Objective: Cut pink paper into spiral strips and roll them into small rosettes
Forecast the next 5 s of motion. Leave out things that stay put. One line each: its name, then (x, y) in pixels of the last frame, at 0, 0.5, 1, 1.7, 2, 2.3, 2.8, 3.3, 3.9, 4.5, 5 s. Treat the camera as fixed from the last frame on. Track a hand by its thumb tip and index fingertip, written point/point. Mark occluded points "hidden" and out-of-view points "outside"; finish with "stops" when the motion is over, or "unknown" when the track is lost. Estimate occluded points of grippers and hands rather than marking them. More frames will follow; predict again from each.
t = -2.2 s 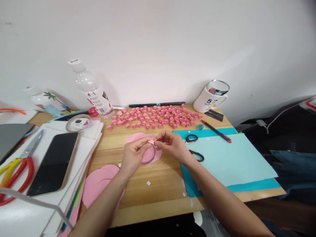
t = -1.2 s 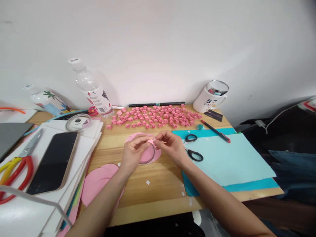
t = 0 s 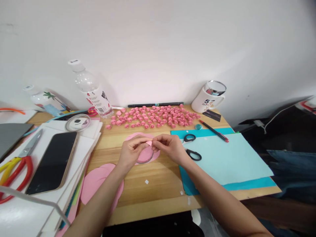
small pink paper rosette: (149, 143) (149, 144) (149, 143) (141, 137) (146, 139) stops
left hand: (150, 143)/(153, 141) (150, 144)/(153, 142) (151, 143)/(153, 142) (143, 138)/(143, 134) (144, 140)/(147, 137) (148, 142)/(150, 139) (148, 141)/(150, 138) (148, 141)/(150, 139) (151, 144)/(152, 145) (152, 143)/(151, 140) (151, 143)/(151, 137)
right hand: (152, 142)/(152, 145) (152, 142)/(152, 146) (153, 142)/(153, 145) (156, 140)/(158, 149) (154, 143)/(154, 139) (155, 142)/(153, 144) (153, 145)/(150, 143) (154, 144)/(150, 144) (155, 143)/(151, 143) stops

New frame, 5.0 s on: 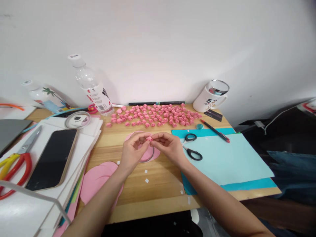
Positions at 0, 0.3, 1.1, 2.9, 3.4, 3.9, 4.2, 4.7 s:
small pink paper rosette: (149, 139) (148, 140) (148, 140) (120, 129) (119, 126) stops
left hand: (152, 142)/(152, 136) (150, 142)/(150, 130) (149, 143)/(148, 128) (116, 129)/(118, 124) (118, 129)/(122, 128) (119, 128)/(121, 125) (134, 133)/(135, 132) (135, 138)/(140, 133)
right hand: (151, 143)/(152, 139) (151, 142)/(151, 140) (151, 141)/(148, 141) (151, 143)/(151, 142) (150, 143)/(151, 141) (151, 141)/(151, 140) (154, 142)/(151, 141) (153, 145)/(152, 148)

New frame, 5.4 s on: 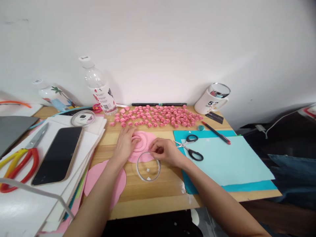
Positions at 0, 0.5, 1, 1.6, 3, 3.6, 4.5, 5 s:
pink paper spiral strip: (139, 142) (135, 135) (151, 148) (156, 141) (154, 153) (150, 140) (145, 142) (144, 144)
black-handled scissors: (188, 146) (188, 146) (188, 146) (188, 146) (188, 146) (188, 146) (189, 145) (169, 146)
left hand: (138, 137)/(139, 129) (132, 126)/(133, 130) (154, 145)/(149, 129) (153, 147)/(161, 135) (153, 139)/(155, 141) (144, 132)/(146, 133) (140, 130)/(141, 130) (140, 131)/(142, 133)
right hand: (153, 154)/(152, 156) (155, 153)/(153, 155) (154, 140)/(151, 134) (159, 134)/(156, 129) (156, 140)/(154, 137) (177, 128)/(172, 125) (193, 152)/(184, 136) (170, 150)/(163, 138)

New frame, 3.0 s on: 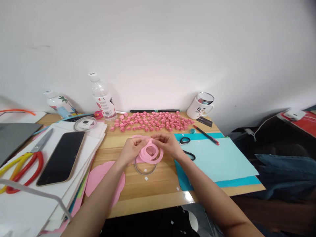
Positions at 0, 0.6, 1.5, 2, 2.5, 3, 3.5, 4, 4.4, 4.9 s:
pink paper spiral strip: (151, 151) (147, 140) (143, 140) (143, 142) (143, 143) (144, 142) (145, 143) (146, 144) (145, 145) (145, 148)
black-handled scissors: (185, 147) (185, 147) (181, 144) (163, 145) (163, 146) (162, 147) (162, 148) stops
left hand: (150, 140)/(151, 143) (142, 134)/(143, 135) (138, 131)/(139, 132) (139, 132)/(140, 134) (139, 132)/(140, 134) (139, 132)/(141, 135) (141, 133)/(142, 135) (142, 134)/(144, 135) (143, 136)/(143, 131) (149, 144)/(145, 134)
right hand: (153, 141)/(151, 138) (169, 130)/(165, 128) (185, 151)/(177, 137) (165, 149)/(158, 139) (163, 152)/(158, 141) (161, 154)/(157, 148) (160, 157)/(158, 147) (160, 157)/(159, 151) (162, 154)/(161, 154) (166, 153)/(158, 146)

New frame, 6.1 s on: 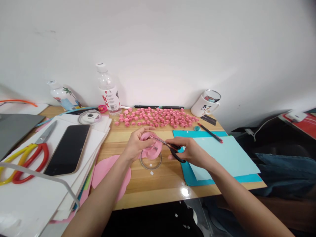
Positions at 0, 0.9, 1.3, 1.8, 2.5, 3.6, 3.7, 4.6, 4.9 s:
pink paper spiral strip: (152, 145) (152, 148) (151, 150) (151, 154) (149, 139) (152, 141) stops
black-handled scissors: (170, 146) (174, 149) (175, 151) (176, 153) (176, 151) (171, 146) (171, 146) (167, 145) (168, 145)
left hand: (158, 140)/(154, 130) (159, 145)/(158, 134) (158, 149)/(159, 138) (159, 155)/(162, 141) (155, 135)/(157, 133) (157, 134)/(159, 138) (157, 134)/(160, 138) (159, 138)/(158, 142) (158, 139)/(158, 143)
right hand: (167, 157)/(166, 152) (174, 155)/(164, 147) (175, 163)/(165, 150) (181, 165)/(169, 157) (196, 148)/(169, 160) (173, 155)/(166, 142) (175, 152)/(166, 141) (171, 146)/(163, 140) (173, 147)/(164, 139)

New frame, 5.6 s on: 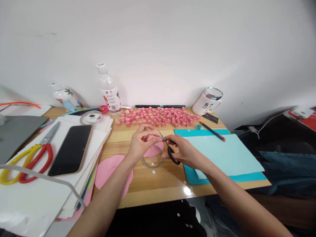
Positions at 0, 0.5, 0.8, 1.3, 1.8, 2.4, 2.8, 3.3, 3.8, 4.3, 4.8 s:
pink paper spiral strip: (153, 139) (153, 138) (152, 138) (151, 134) (152, 136) (155, 139) (152, 135) (152, 137) (155, 147) (158, 141) (157, 141)
black-handled scissors: (168, 145) (169, 148) (169, 148) (174, 146) (185, 142) (189, 136) stops
left hand: (163, 140)/(162, 136) (161, 139)/(160, 139) (160, 138)/(159, 137) (155, 133)/(158, 130) (159, 139)/(158, 138) (161, 142)/(164, 141) (155, 134)/(155, 131) (149, 128)/(148, 125) (154, 132)/(153, 134) (155, 132)/(153, 131) (152, 130)/(150, 131)
right hand: (163, 154)/(163, 142) (164, 160)/(160, 149) (172, 157)/(159, 151) (183, 145)/(164, 149) (188, 141)/(183, 134) (160, 142)/(160, 145) (175, 140)/(177, 138) (159, 133)/(157, 131) (157, 136)/(156, 136) (162, 131)/(161, 130) (157, 137)/(156, 137)

